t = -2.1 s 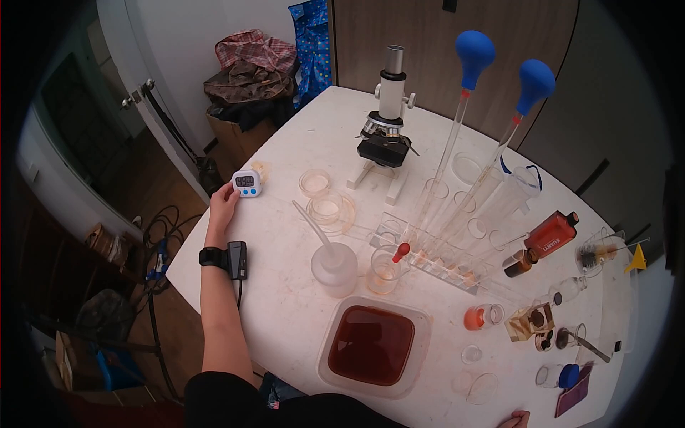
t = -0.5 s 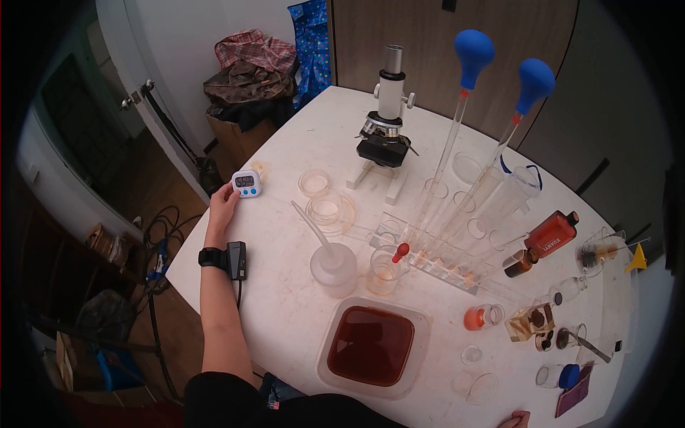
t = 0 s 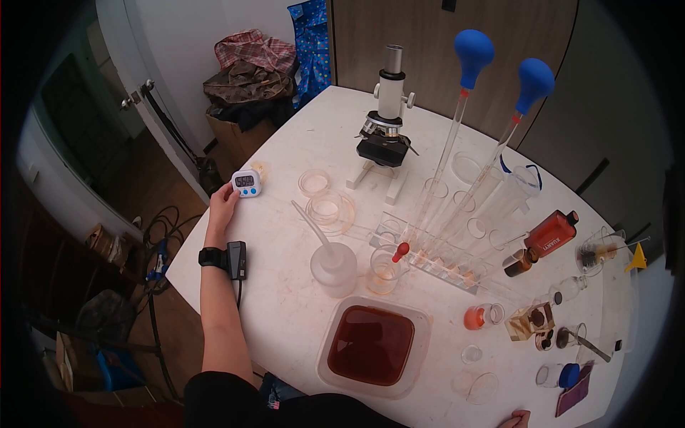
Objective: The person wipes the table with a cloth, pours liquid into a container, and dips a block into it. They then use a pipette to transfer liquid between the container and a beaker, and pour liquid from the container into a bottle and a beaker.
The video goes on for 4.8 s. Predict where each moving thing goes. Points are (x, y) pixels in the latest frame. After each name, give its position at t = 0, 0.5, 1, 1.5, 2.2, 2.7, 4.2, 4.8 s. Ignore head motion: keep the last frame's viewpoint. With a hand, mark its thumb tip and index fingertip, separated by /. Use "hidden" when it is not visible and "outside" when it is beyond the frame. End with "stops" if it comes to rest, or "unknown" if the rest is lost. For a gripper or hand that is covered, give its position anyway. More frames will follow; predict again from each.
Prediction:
left hand: (237, 191)/(237, 183) (238, 191)/(237, 183) (240, 191)/(238, 182) (247, 193)/(238, 180) (253, 194)/(252, 168) (254, 193)/(252, 169) outside outside

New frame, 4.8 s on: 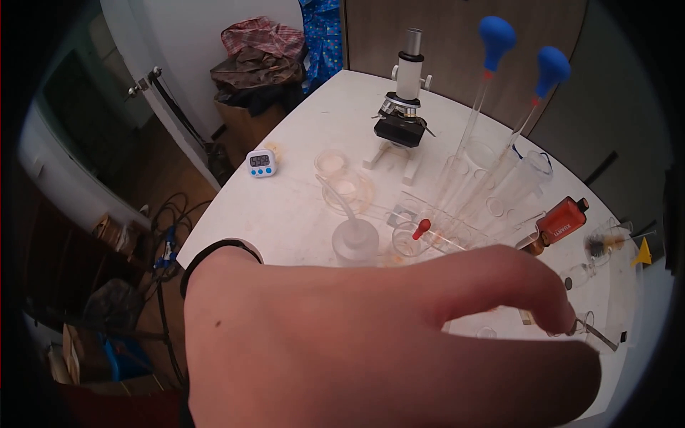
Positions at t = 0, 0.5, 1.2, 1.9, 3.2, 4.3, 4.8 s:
glass dropper with red bulb: (418, 233) (418, 233) (417, 235) (413, 219) (522, 287) (515, 292) (515, 292)
left hand: outside (571, 399)/(556, 393) (417, 224)/(432, 219) (419, 207)/(423, 204) (536, 292)/(543, 286) (313, 332)/(323, 303) (364, 357)/(396, 283)
right hand: (527, 404)/(524, 398) (527, 403)/(524, 397) (527, 405)/(524, 404) (528, 405)/(524, 404) (526, 407)/(524, 404) (529, 408)/(525, 406) (531, 424)/(526, 421)

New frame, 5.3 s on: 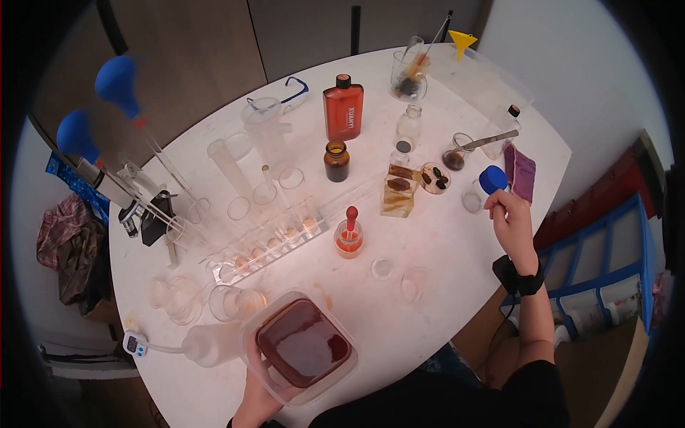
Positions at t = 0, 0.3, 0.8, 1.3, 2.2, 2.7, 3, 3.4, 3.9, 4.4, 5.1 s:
glass stirring rod: (274, 192) (274, 192) (274, 192) (274, 192) (274, 192) (274, 192) (274, 192) (274, 192) (274, 192) (274, 192) (327, 130)
right hand: (499, 205)/(491, 206) (515, 159)/(515, 153) (484, 146)/(494, 139) (519, 146)/(523, 139) (526, 159)/(533, 168) (516, 154)/(521, 152) (494, 148)/(502, 143) (491, 147)/(496, 141) (506, 137)/(516, 119) (284, 199)/(275, 164) outside/(413, 13)

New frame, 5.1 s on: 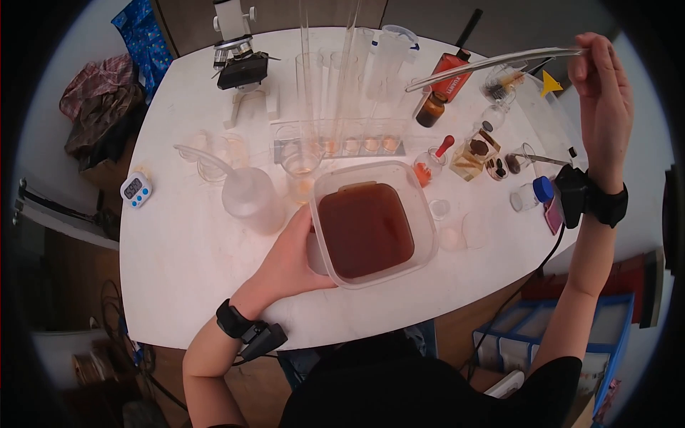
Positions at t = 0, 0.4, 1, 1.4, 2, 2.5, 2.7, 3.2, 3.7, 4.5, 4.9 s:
glass stirring rod: (495, 61) (407, 210) (371, 205) (376, 201) (378, 211) (407, 190) (405, 201) (408, 203) (409, 214) (426, 193) (401, 163)
square clear plastic container: (370, 226) (367, 225) (369, 225) (370, 225) (368, 222) (370, 225) (370, 229) (373, 227) (381, 235) stops
right hand: (598, 49)/(574, 38) (441, 167)/(431, 175) (372, 179)/(378, 180) (378, 183)/(391, 182) (377, 206)/(390, 201) (401, 165)/(415, 162) (404, 194)/(411, 185) (403, 200)/(404, 187) (403, 205)/(401, 186) (430, 180)/(429, 178) (406, 176)/(403, 177)

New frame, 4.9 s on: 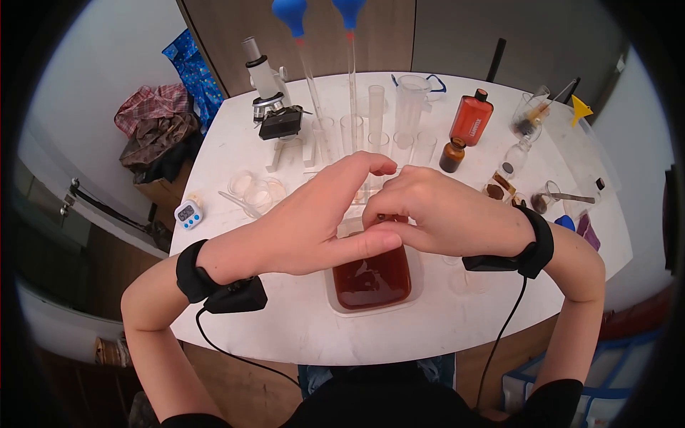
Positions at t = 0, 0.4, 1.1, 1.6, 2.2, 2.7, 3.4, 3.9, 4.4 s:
glass stirring rod: (382, 218) (392, 208) (369, 214) (347, 247) hidden hidden (373, 230) (381, 238) (391, 237)
left hand: (382, 224)/(387, 176) (386, 240)/(383, 187) (372, 223)/(369, 209) (341, 253)/(342, 245) (349, 262)/(353, 256) (351, 267)/(358, 258) (294, 246)/(292, 225) (337, 312)/(336, 231) (363, 318)/(348, 230)
right hand: (378, 230)/(381, 231) (389, 217)/(397, 206) (382, 231)/(387, 216) (358, 264)/(374, 239) (367, 268)/(372, 247) (368, 274)/(370, 259) (373, 245)/(380, 244) (382, 252)/(388, 248) (397, 242)/(402, 240)

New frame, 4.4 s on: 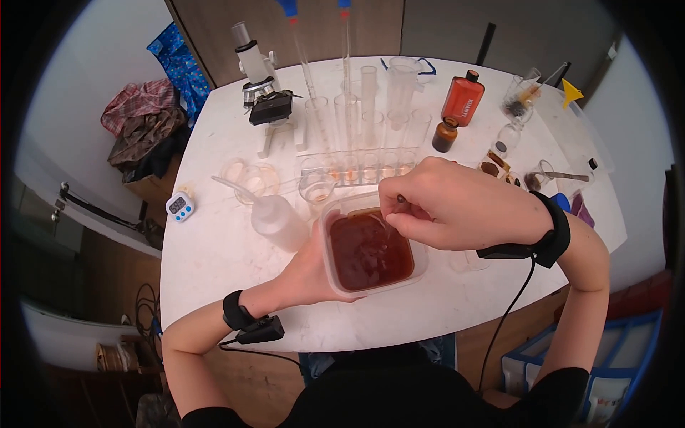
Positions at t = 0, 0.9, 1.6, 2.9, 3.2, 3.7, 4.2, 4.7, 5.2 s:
glass stirring rod: (394, 211) (448, 216) (424, 232) (419, 227) (421, 236) (420, 213) (431, 205) (453, 234) (428, 181)
square clear plastic container: (372, 246) (396, 238) stops
left hand: (367, 299)/(347, 210) (378, 288)/(367, 201) (378, 283)/(370, 198) (372, 278)/(361, 205) (376, 277)/(363, 201) (379, 283)/(363, 197) (376, 283)/(360, 194) (374, 282)/(361, 196) (375, 281)/(363, 199)
right hand: (401, 216)/(405, 214) (468, 213)/(465, 212) (440, 231)/(446, 224) (429, 223)/(434, 222) (432, 226)/(437, 225) (427, 212)/(432, 214) (444, 200)/(448, 202) (476, 206)/(484, 220) (461, 147)/(460, 158)

